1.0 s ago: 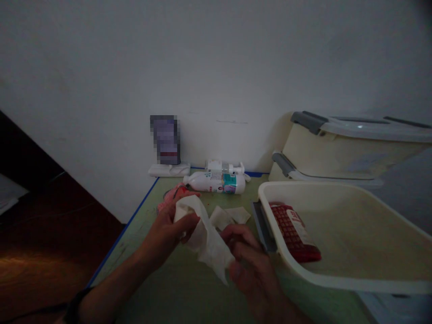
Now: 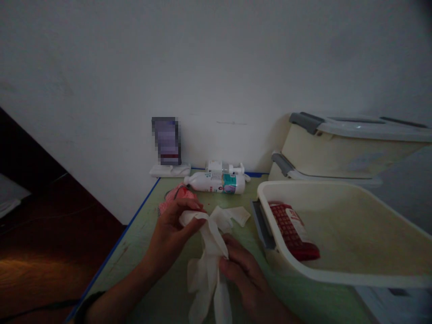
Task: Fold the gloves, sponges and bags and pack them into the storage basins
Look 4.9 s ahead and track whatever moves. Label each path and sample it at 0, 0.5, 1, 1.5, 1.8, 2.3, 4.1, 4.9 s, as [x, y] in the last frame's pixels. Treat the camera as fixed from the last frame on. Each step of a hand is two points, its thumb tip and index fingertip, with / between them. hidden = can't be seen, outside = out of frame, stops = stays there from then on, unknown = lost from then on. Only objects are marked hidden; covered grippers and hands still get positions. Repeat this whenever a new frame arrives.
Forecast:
white latex glove: [211, 259] [213, 260] [202, 268] [206, 273] [211, 270] [214, 278] [191, 279] [211, 282]
left hand: [206, 217]/[198, 210] [207, 212]/[197, 205] [204, 207]/[201, 206] [214, 223]/[204, 215] [212, 232]/[211, 221] [218, 249]/[222, 238] [204, 212]/[191, 216] [212, 233]/[206, 227]
right hand: [218, 260]/[204, 263] [219, 254]/[212, 260] [213, 259]/[207, 258] [223, 244]/[221, 253] [222, 248]/[217, 241] [222, 248]/[229, 259] [210, 288]/[206, 268] [235, 245]/[233, 253]

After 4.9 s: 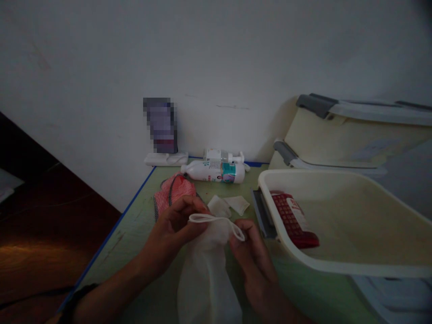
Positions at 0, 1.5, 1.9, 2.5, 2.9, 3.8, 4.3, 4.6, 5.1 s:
white latex glove: [208, 273] [209, 285] [208, 286] [207, 288] [209, 288] [209, 290] [208, 293] [208, 313] [250, 225]
left hand: [209, 223]/[203, 217] [215, 244]/[214, 237] [216, 246]/[217, 237] [219, 249]/[219, 240] [218, 246]/[218, 239] [219, 245]/[217, 237] [216, 244]/[214, 234] [219, 246]/[213, 241] [254, 173]/[242, 174]
right hand: [233, 235]/[231, 243] [226, 251]/[226, 244] [228, 255]/[226, 242] [231, 247]/[226, 244] [234, 248]/[227, 246] [230, 245]/[224, 243] [229, 248]/[223, 249] [229, 263]/[227, 263] [266, 173]/[258, 181]

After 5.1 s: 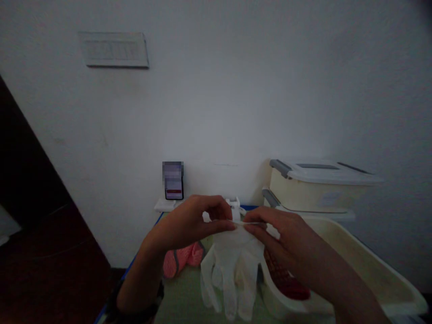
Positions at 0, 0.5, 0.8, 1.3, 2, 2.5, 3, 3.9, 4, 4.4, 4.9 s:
white latex glove: [236, 261] [235, 255] [235, 248] [235, 247] [255, 266] [251, 270] [260, 266] [259, 266] [261, 266] [251, 241] [251, 239]
left hand: [237, 225]/[231, 225] [230, 219]/[233, 220] [229, 215]/[232, 212] [229, 222]/[229, 223] [238, 232]/[237, 235] [231, 228]/[211, 233] [235, 222]/[228, 230] [244, 221]/[223, 240] [243, 225]/[221, 244] [236, 209]/[231, 203] [237, 210]/[234, 194]
right hand: [245, 224]/[241, 229] [253, 220]/[248, 221] [261, 222]/[251, 216] [263, 224]/[261, 224] [292, 241]/[289, 256] [281, 244]/[277, 255] [292, 227]/[290, 240] [285, 221]/[288, 244] [284, 222]/[287, 243] [271, 208]/[267, 209] [267, 212]/[270, 217]

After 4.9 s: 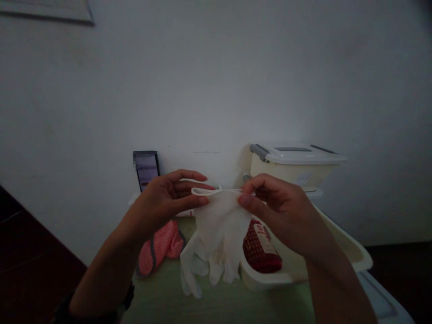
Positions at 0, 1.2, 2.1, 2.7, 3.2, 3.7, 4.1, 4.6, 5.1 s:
white latex glove: [222, 228] [214, 231] [213, 231] [213, 235] [214, 242] [210, 241] stops
left hand: [209, 199]/[206, 182] [200, 216]/[198, 213] [197, 213]/[195, 208] [211, 213]/[206, 215] [214, 230]/[216, 218] [209, 218]/[207, 215] [208, 217]/[206, 215] [214, 220]/[212, 212] [212, 214]/[211, 211]
right hand: [238, 197]/[243, 203] [238, 212]/[229, 214] [236, 210]/[233, 212] [235, 210]/[229, 201] [234, 208]/[233, 200] [227, 219]/[230, 212] [227, 227]/[232, 210] [225, 218]/[240, 206] [223, 214]/[233, 208]

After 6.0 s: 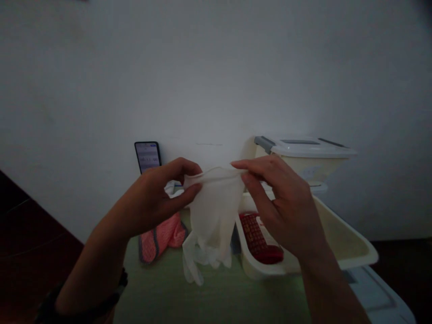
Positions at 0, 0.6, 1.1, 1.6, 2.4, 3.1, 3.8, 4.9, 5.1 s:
white latex glove: [216, 212] [242, 205] [238, 206] [236, 207] [227, 209] [227, 210] [221, 220] [218, 212] [220, 213]
left hand: [201, 189]/[200, 180] [205, 183]/[200, 178] [207, 185]/[206, 184] [208, 188]/[206, 186] [215, 192]/[212, 189] [215, 191]/[212, 189] [222, 212]/[225, 182] [205, 201]/[210, 198] [202, 202]/[201, 205]
right hand: [248, 178]/[233, 166] [283, 157]/[280, 150] [269, 166]/[265, 159] [265, 167]/[261, 161] [253, 175]/[248, 171] [251, 177]/[245, 172] [238, 185]/[231, 182] [238, 183]/[234, 180] [242, 183]/[239, 179]

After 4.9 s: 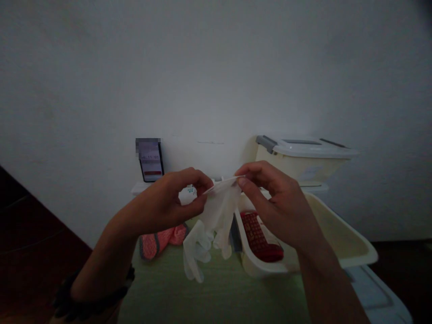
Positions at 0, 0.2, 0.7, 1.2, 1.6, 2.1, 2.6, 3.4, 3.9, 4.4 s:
white latex glove: [221, 210] [223, 211] [214, 233] [215, 227] [213, 221] [219, 223] [232, 222] [238, 227] [225, 219] [222, 213]
left hand: [207, 198]/[212, 196] [205, 199]/[203, 203] [196, 195]/[195, 196] [194, 192]/[194, 192] [198, 186]/[195, 183] [224, 197]/[226, 190] [226, 207]/[224, 184] [223, 217]/[229, 200] [214, 185]/[213, 186] [202, 181]/[202, 179]
right hand: [241, 182]/[237, 178] [245, 181]/[241, 178] [246, 196]/[241, 198] [239, 203]/[247, 197] [242, 192]/[253, 191] [228, 200]/[227, 198] [247, 178]/[250, 177] [236, 187]/[237, 185] [232, 195]/[233, 193] [247, 180]/[250, 182]

